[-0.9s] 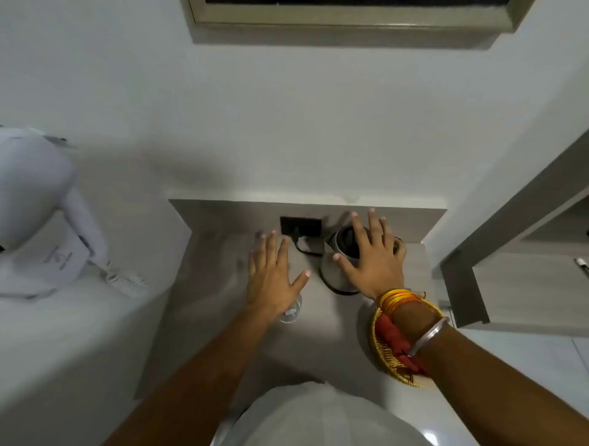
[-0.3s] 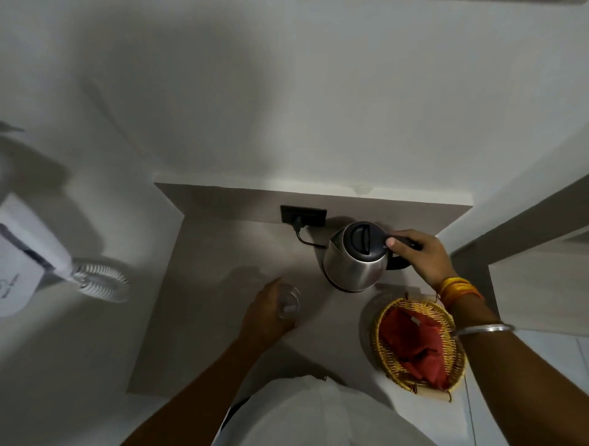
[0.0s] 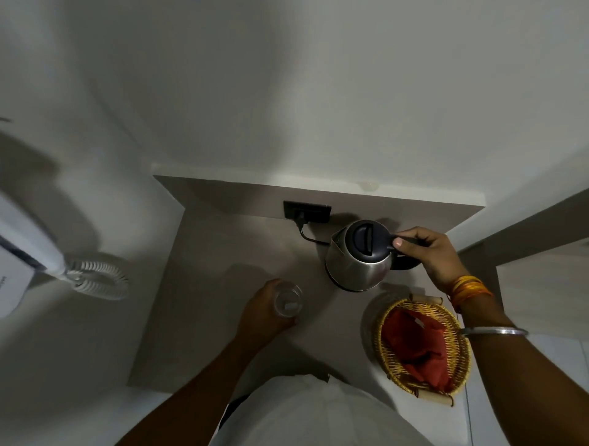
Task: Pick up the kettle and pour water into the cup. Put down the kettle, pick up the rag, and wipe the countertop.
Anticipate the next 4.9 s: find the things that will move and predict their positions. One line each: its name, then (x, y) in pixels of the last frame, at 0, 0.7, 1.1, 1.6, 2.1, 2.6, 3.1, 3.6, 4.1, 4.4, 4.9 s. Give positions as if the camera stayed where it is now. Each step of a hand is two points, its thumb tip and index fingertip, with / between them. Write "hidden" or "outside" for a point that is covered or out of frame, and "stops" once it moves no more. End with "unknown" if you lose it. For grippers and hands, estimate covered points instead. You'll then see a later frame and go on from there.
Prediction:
steel electric kettle with black lid and handle: (362, 255) (329, 248) (328, 245) (337, 230) (334, 230) (334, 228) (331, 242) (350, 253) (361, 251) stops
small clear cup: (287, 300) (285, 284) (291, 284) (294, 284) (294, 288) (294, 289) (290, 288) (290, 281) (294, 285) stops
red rag: (418, 347) (418, 347) (418, 347) (418, 347) (418, 347) (418, 347) (418, 347) (418, 347) (418, 347) (418, 347) (397, 336)
left hand: (298, 322)/(292, 291) (304, 304)/(285, 269) (307, 303)/(289, 267) (311, 305)/(292, 266) (309, 309)/(292, 269) (309, 310)/(293, 270) (309, 308)/(291, 269) (310, 302)/(288, 264) (308, 303)/(291, 271) (310, 306)/(292, 272) (307, 309)/(291, 276)
right hand: (398, 243)/(394, 240) (311, 248)/(319, 236) (297, 256)/(306, 243) (298, 259)/(309, 246) (294, 265)/(305, 251) (293, 264)/(306, 250) (303, 256)/(315, 242) (372, 227)/(373, 227) (402, 228)/(399, 234) (409, 233)/(403, 242) (408, 313)/(421, 306)

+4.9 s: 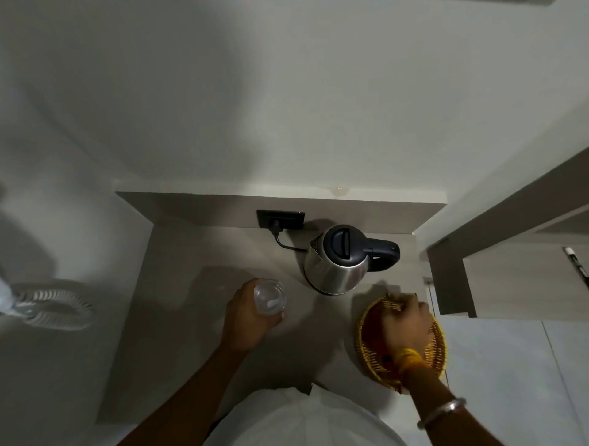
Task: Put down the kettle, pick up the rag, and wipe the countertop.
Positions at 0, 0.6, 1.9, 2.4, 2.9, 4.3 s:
small clear cup: (270, 297) (256, 301) (211, 288) (205, 291) (192, 297) (263, 303)
red rag: (377, 336) (347, 300) (248, 326) (257, 296) (293, 299) (382, 332)
left hand: (286, 318)/(269, 286) (276, 320)/(259, 288) (231, 309)/(217, 271) (223, 312)/(212, 278) (215, 318)/(197, 280) (275, 326)/(260, 291)
right hand: (386, 312)/(397, 304) (348, 305)/(357, 290) (238, 349)/(230, 326) (242, 315)/(234, 288) (282, 311)/(275, 285) (383, 346)/(377, 320)

